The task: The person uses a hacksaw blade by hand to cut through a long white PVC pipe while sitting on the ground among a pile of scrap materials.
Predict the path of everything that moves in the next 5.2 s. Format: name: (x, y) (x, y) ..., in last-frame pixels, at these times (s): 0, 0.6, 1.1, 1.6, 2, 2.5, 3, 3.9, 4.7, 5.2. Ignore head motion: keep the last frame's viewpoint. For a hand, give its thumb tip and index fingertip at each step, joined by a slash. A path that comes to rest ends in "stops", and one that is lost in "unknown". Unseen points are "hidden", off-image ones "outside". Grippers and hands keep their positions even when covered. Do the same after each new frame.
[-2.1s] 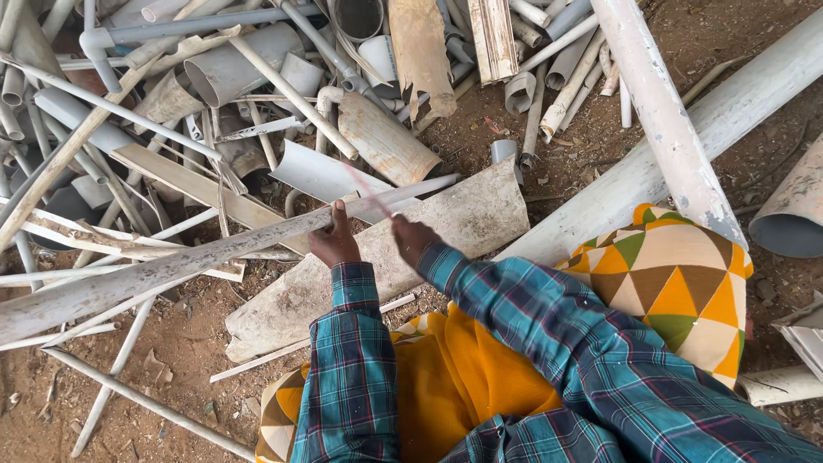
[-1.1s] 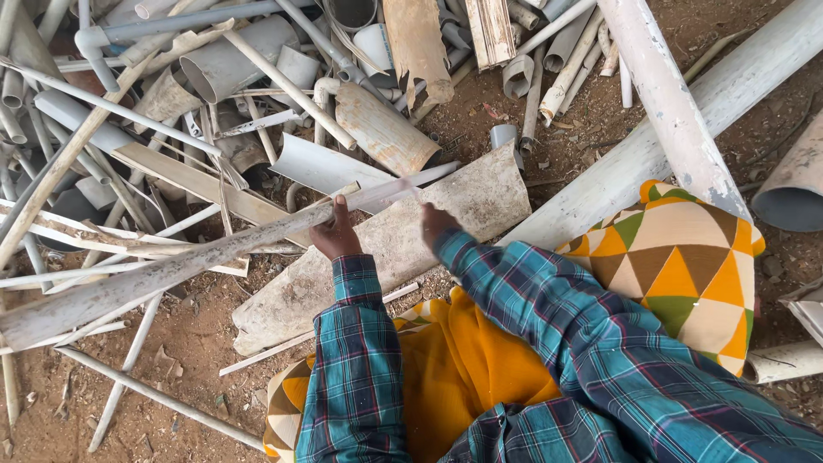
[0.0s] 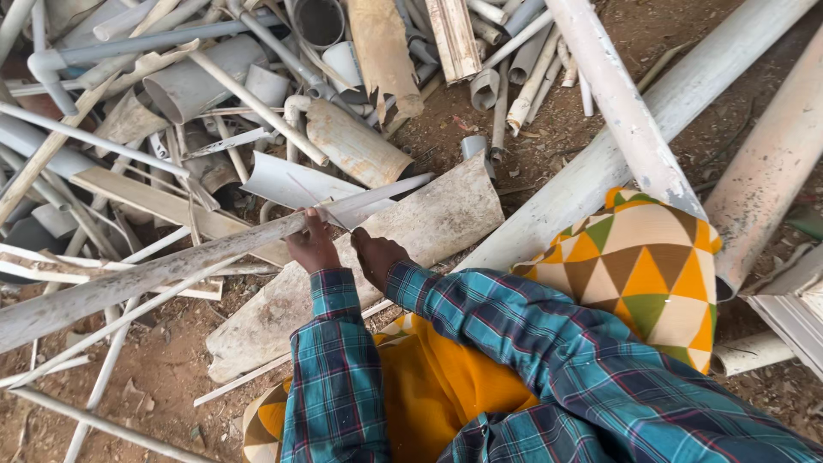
long white PVC pipe with tapered end: (199, 257) (234, 253) (249, 248) (217, 259) (206, 263) (207, 270) (211, 273) (201, 265) (208, 267) (191, 269)
red hacksaw blade: (331, 213) (387, 194) (361, 201) (331, 210) (354, 205) (396, 192) (388, 194) (332, 202) (343, 199) (355, 190)
left hand: (310, 210)/(309, 211) (299, 216)/(294, 214) (309, 219)/(296, 212) (307, 217)/(297, 213) (307, 217)/(299, 213) (321, 220)/(311, 208) (322, 217)/(315, 209) (326, 211)/(313, 207) stops
right hand: (364, 244)/(368, 241) (398, 218)/(399, 219) (380, 230)/(376, 232) (366, 242)/(367, 239) (369, 237)/(372, 236) (405, 204)/(405, 205) (390, 215)/(393, 216) (367, 240)/(368, 236) (376, 239)/(377, 237) (377, 227)/(378, 232)

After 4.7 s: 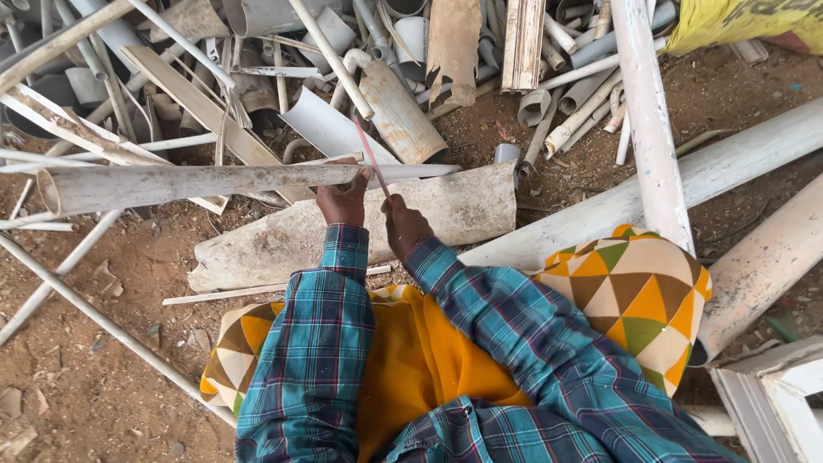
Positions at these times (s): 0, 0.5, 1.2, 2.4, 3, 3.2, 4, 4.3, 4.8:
long white PVC pipe with tapered end: (231, 180) (217, 175) (214, 172) (205, 162) (212, 165) (206, 157) (197, 158) (199, 160) (220, 149)
red hacksaw blade: (377, 167) (391, 163) (394, 165) (421, 177) (401, 165) (393, 159) (367, 154) (405, 168) (410, 160)
left hand: (367, 174)/(354, 168) (364, 173)/(349, 161) (362, 177)/(348, 165) (347, 163)/(337, 160) (360, 162)/(346, 165) (350, 157)/(340, 158) (348, 164)/(336, 160) (342, 161)/(331, 158) (365, 163)/(349, 160)
right hand: (393, 215)/(394, 214) (398, 205)/(396, 210) (401, 192)/(402, 216) (417, 194)/(416, 211) (404, 193)/(399, 205) (399, 191)/(395, 206) (391, 182)/(391, 208) (410, 183)/(412, 209) (412, 188)/(406, 207)

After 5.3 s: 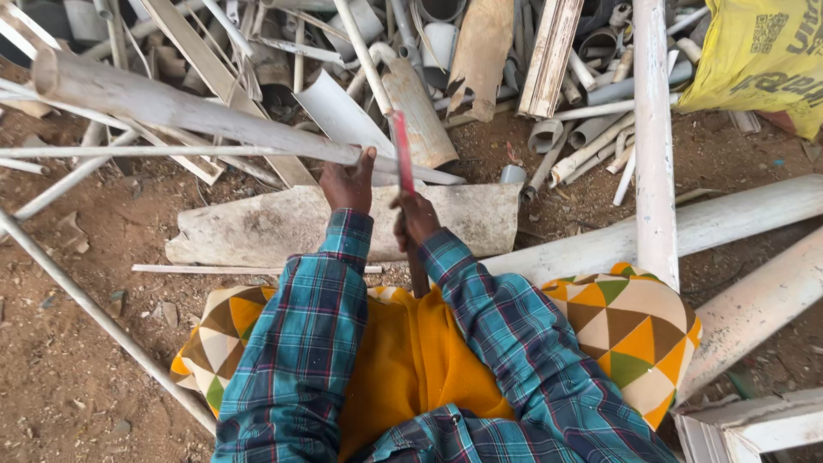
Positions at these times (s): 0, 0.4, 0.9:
long white PVC pipe with tapered end: (225, 121) (227, 136) (231, 151)
red hacksaw blade: (404, 161) (425, 175) (423, 174)
right hand: (403, 195)/(393, 210) (421, 194)/(414, 212) (424, 198)/(414, 217)

